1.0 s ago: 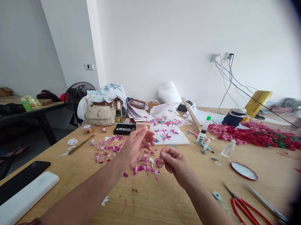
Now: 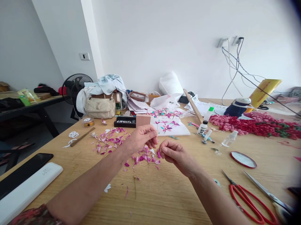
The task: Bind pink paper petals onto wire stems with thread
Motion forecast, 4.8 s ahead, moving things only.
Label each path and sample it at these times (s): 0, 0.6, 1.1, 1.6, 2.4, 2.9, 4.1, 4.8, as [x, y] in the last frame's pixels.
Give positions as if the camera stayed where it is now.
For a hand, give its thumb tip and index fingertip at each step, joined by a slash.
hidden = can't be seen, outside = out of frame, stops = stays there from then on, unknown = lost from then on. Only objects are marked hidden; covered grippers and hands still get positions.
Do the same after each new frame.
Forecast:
thin wire stem with pale petal and thread: [158, 148] [157, 149] [154, 153] [156, 150] [156, 136] [152, 140] [155, 132] [156, 140]
left hand: [160, 132]/[157, 139] [160, 133]/[157, 141] [160, 134]/[155, 141] [158, 130]/[156, 138] [155, 128]/[154, 136] [149, 122]/[148, 129] [146, 122]/[148, 125] [155, 140]/[153, 140]
right hand: [162, 147]/[162, 152] [160, 151]/[161, 154] [157, 156]/[159, 157] [157, 156]/[159, 157] [161, 139]/[161, 138] [156, 141]/[158, 145] [165, 141]/[163, 147] [158, 137]/[156, 142]

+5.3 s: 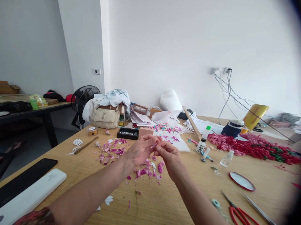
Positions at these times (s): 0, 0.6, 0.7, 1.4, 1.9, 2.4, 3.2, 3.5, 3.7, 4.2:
thin wire stem with pale petal and thread: [156, 143] [153, 144] [153, 144] [157, 151] [159, 155] [156, 153] [164, 155] [164, 155] [164, 156] [166, 157]
left hand: [157, 139]/[155, 144] [155, 137]/[154, 141] [154, 137]/[153, 141] [157, 150]/[153, 154] [159, 156]/[153, 160] [158, 148]/[154, 153] [164, 153]/[163, 161] [165, 154]/[162, 161] [165, 154]/[163, 162] [166, 155]/[165, 163]
right hand: [157, 146]/[157, 150] [156, 145]/[158, 149] [155, 145]/[157, 149] [163, 153]/[163, 159] [164, 157]/[165, 163] [174, 148]/[175, 152] [168, 151]/[167, 152] [168, 151]/[166, 153] [169, 151]/[166, 153] [170, 149]/[168, 152]

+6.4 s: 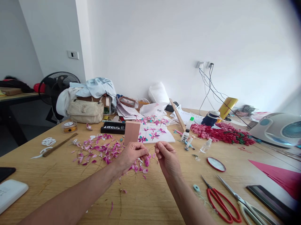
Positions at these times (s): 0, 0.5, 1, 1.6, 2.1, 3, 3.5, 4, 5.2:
thin wire stem with pale petal and thread: [151, 153] [151, 154] [148, 153] [151, 159] [152, 169] [140, 150] [143, 149] stops
left hand: [151, 150]/[148, 156] [151, 150]/[148, 155] [149, 149]/[146, 152] [153, 163]/[148, 167] [153, 170]/[150, 175] [140, 153]/[139, 151] [145, 150]/[143, 151] [145, 150]/[142, 153] [145, 151]/[143, 154]
right hand: [158, 143]/[157, 145] [159, 142]/[158, 145] [173, 138]/[172, 137] [159, 163]/[156, 170] [156, 169]/[153, 178] [143, 151]/[142, 157] [144, 153]/[141, 158] [144, 154]/[141, 159] [143, 156]/[141, 161]

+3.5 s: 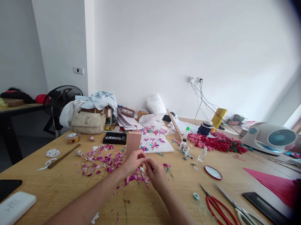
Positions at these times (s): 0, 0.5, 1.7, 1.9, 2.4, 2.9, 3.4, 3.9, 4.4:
left hand: [147, 159]/[145, 160] [147, 159]/[145, 162] [147, 161]/[145, 164] [148, 161]/[145, 163] [147, 161]/[144, 162] [149, 156]/[149, 159] [149, 156]/[148, 159] [144, 150]/[144, 153] [147, 156]/[144, 159]
right hand: [146, 163]/[144, 167] [146, 163]/[144, 169] [146, 165]/[143, 170] [146, 165]/[145, 170] [146, 164]/[146, 169] [148, 160]/[150, 168] [147, 161]/[148, 170] [142, 164]/[142, 171] [148, 157]/[148, 155]

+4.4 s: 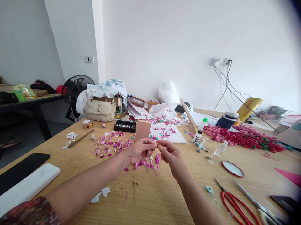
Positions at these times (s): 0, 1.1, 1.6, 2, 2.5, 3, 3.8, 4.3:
thin wire stem with pale petal and thread: [156, 144] [152, 159] [151, 156] [151, 155] [152, 156] [152, 158] [163, 155] [157, 156]
left hand: [156, 145]/[154, 147] [152, 158]/[149, 159] [152, 160]/[149, 159] [151, 159]/[150, 159] [151, 157]/[150, 158] [152, 157]/[149, 158] [144, 139]/[145, 140] [157, 163]/[157, 165]
right hand: [158, 146]/[157, 144] [152, 156]/[154, 158] [152, 156]/[154, 160] [153, 155]/[154, 159] [154, 152]/[157, 158] [154, 153]/[156, 158] [165, 151]/[168, 156] [157, 158]/[159, 163]

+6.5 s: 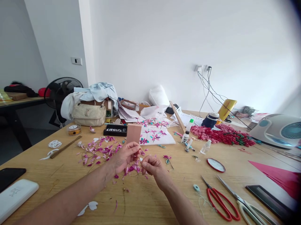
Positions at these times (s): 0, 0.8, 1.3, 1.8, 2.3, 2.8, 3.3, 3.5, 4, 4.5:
left hand: [141, 147]/[140, 150] [140, 147]/[139, 152] [142, 151]/[141, 157] [144, 157]/[141, 162] [143, 152]/[147, 148] [141, 146]/[144, 141] [139, 148]/[145, 139] [139, 147]/[146, 139] [144, 156]/[150, 151] [140, 157]/[146, 150]
right hand: [142, 161]/[144, 167] [140, 164]/[143, 170] [139, 166]/[142, 173] [135, 174]/[139, 180] [135, 175]/[139, 180] [134, 175]/[138, 181] stops

